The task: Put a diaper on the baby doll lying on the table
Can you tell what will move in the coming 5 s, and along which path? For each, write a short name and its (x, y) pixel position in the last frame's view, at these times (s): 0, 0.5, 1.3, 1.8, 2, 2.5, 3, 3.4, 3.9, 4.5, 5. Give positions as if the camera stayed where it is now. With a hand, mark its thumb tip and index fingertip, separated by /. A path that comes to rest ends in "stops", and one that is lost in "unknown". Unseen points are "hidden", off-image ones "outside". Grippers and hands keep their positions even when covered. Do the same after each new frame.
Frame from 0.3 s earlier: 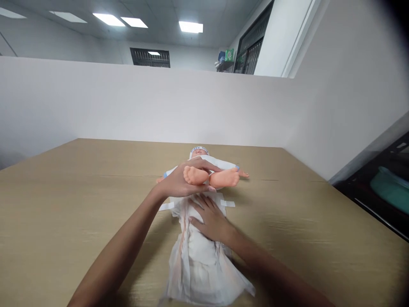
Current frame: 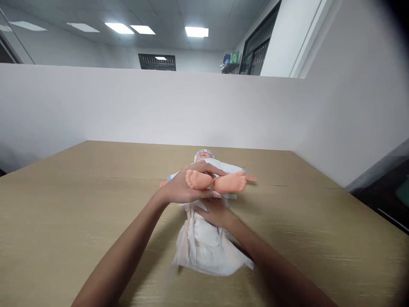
baby doll in white outfit: (207, 175) (206, 175) (213, 192) (210, 195) stops
white disposable diaper: (206, 235) (206, 223) (211, 236) (211, 236) (211, 236) (211, 236) (210, 228) (209, 211) (205, 193) (206, 203) (207, 201)
left hand: (219, 197)/(224, 180) (219, 195)/(224, 179) (220, 233)/(232, 221) (186, 267)/(195, 239) (176, 288)/(193, 245) (186, 288)/(198, 248) (194, 236)/(196, 237) (196, 198)/(198, 198) (200, 171)/(197, 178) (200, 187)/(199, 188) (202, 177)/(199, 183)
right hand: (195, 207)/(194, 194) (198, 197)/(198, 189) (229, 226)/(239, 211) (243, 227)/(229, 229) (244, 232)/(228, 235) (238, 254)/(228, 239) (230, 240)/(222, 240) (225, 201)/(218, 202) (214, 173)/(215, 180) (219, 183)/(220, 190) (219, 178)/(221, 186)

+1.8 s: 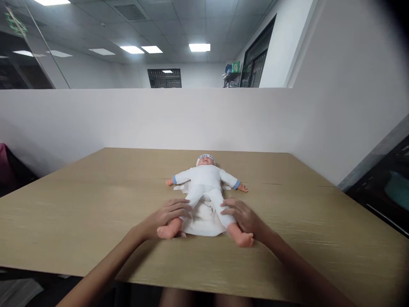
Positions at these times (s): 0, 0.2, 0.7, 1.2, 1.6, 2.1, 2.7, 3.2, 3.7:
white disposable diaper: (204, 213) (204, 213) (204, 213) (204, 210) (203, 198) (203, 187) (202, 193) stops
left hand: (186, 238)/(193, 219) (178, 255)/(192, 225) (186, 254)/(195, 226) (192, 218)/(194, 220) (194, 189)/(196, 190) (199, 170)/(197, 176) (198, 182)/(198, 184) (200, 174)/(198, 180) (198, 173)/(195, 181)
right hand: (233, 214)/(221, 215) (235, 219)/(221, 221) (227, 233)/(219, 222) (222, 224)/(215, 223) (218, 193)/(213, 193) (211, 172)/(213, 178) (214, 178)/(215, 185) stops

